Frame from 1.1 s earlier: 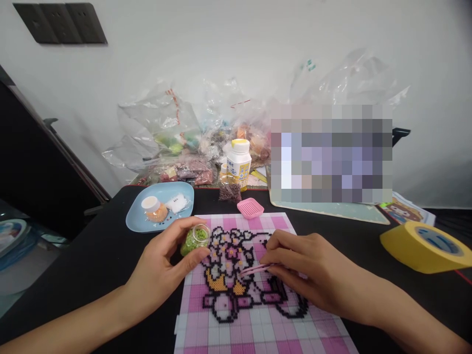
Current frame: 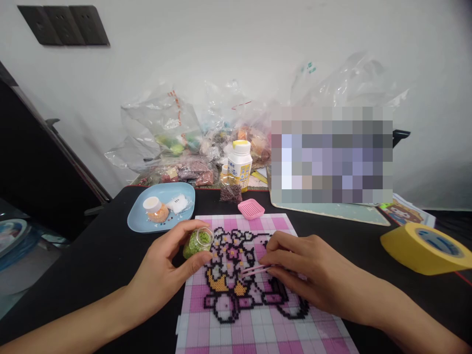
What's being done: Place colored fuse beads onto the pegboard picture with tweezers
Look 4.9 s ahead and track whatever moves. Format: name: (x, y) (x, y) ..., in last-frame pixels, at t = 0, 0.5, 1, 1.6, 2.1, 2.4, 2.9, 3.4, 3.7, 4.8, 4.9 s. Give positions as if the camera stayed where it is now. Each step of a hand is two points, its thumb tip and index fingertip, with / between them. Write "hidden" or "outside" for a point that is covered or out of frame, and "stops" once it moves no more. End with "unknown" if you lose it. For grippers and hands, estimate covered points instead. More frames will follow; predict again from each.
small clear jar of green beads: (198, 244) (200, 247) (208, 260) (207, 262) (205, 261) stops
pink tweezers: (260, 268) (261, 263) (245, 266) (240, 265) (239, 265) (238, 265) (240, 263) (239, 264) (240, 265) (246, 261) (246, 261)
left hand: (206, 250)/(207, 231) (211, 258)/(213, 236) (223, 281)/(222, 244) (222, 282)/(221, 242) (222, 280)/(219, 240) (221, 281)/(220, 240) (220, 281)/(219, 240) (223, 282)/(218, 240) (222, 281)/(219, 239) (219, 275)/(215, 235) (219, 274)/(215, 235)
right hand: (272, 268)/(260, 269) (276, 265)/(261, 263) (266, 268)/(248, 257) (260, 272)/(242, 261) (255, 274)/(242, 265) (255, 273)/(240, 260) (258, 275)/(244, 258) (257, 272)/(243, 258) (259, 273)/(245, 259) (263, 266)/(252, 260) (263, 266)/(251, 261)

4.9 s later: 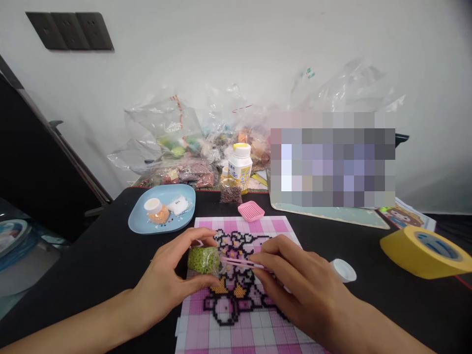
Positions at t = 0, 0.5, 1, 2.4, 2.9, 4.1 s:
small clear jar of green beads: (204, 260) (205, 263) (206, 263) (205, 263) (204, 255) (194, 241)
pink tweezers: (246, 263) (239, 265) (239, 265) (240, 267) (257, 252) (253, 280)
left hand: (219, 276)/(215, 236) (224, 283)/(218, 239) (224, 284)/(219, 239) (224, 284)/(219, 239) (216, 268)/(212, 234) (206, 245)/(200, 221)
right hand: (263, 268)/(250, 263) (257, 277)/(243, 259) (256, 275)/(241, 258) (256, 274)/(244, 262) (273, 256)/(261, 251) (265, 280)/(259, 286)

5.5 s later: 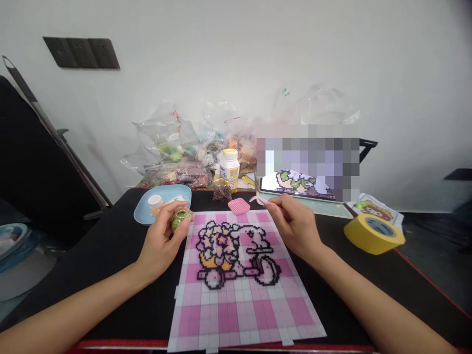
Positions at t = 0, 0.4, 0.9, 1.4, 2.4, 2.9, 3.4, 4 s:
small clear jar of green beads: (181, 219) (167, 234) (162, 236) (162, 233) (179, 230) (179, 231) (177, 231) (181, 230)
pink tweezers: (260, 200) (261, 202) (268, 208) (270, 215) (254, 234) (257, 231) (255, 232) (253, 249)
left hand: (187, 218)/(187, 205) (176, 230)/(170, 217) (173, 238)/(163, 223) (172, 237)/(162, 221) (188, 234)/(184, 221) (186, 237)/(182, 222) (186, 236)/(182, 220) (189, 228)/(189, 224)
right hand: (269, 205)/(269, 212) (269, 206)/(268, 213) (264, 210)/(268, 211) (265, 214)/(279, 228) (256, 234)/(257, 233) (259, 229)/(264, 231) (258, 230)/(261, 231) (256, 238)/(262, 243)

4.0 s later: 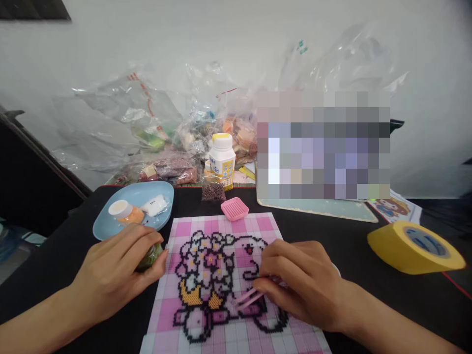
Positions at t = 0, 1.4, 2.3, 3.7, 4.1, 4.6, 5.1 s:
pink tweezers: (252, 294) (241, 271) (246, 267) (252, 276) (249, 280) stops
left hand: (164, 250)/(162, 245) (159, 252)/(156, 242) (157, 255)/(147, 243) (155, 255)/(147, 240) (156, 254)/(148, 239) (122, 213)/(126, 211) (146, 222)/(152, 221)
right hand: (256, 278)/(265, 278) (253, 271)/(248, 266) (248, 269)/(251, 266) (248, 276)/(262, 277) (246, 281)/(261, 281) (247, 278)/(259, 278) (248, 278)/(258, 276)

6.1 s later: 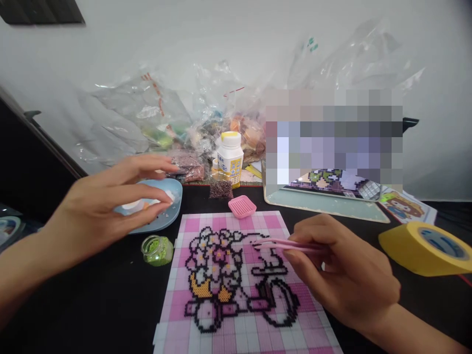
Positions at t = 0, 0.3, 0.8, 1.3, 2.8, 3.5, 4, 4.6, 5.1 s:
pink tweezers: (282, 244) (268, 293) (255, 290) (251, 293) (256, 276) stops
left hand: (180, 215)/(184, 213) (217, 298)/(222, 307) (220, 297)/(228, 311) (218, 302)/(224, 306) (201, 294)/(224, 293) (210, 297)/(228, 288) (217, 302)/(231, 284) (218, 307)/(231, 284) (214, 294)/(229, 285)
right hand: (288, 244)/(294, 247) (278, 286)/(281, 280) (260, 288)/(266, 282) (257, 292)/(265, 288) (257, 275)/(268, 279) (256, 273)/(265, 275) stops

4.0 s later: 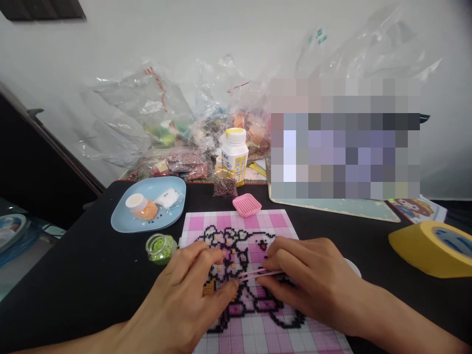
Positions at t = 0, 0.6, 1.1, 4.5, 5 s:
pink tweezers: (261, 274) (261, 274) (261, 273) (265, 273) (271, 268)
right hand: (263, 273)/(272, 275) (264, 273)/(272, 275) (263, 273)/(273, 275) (264, 276)/(270, 269) (268, 269)/(280, 268)

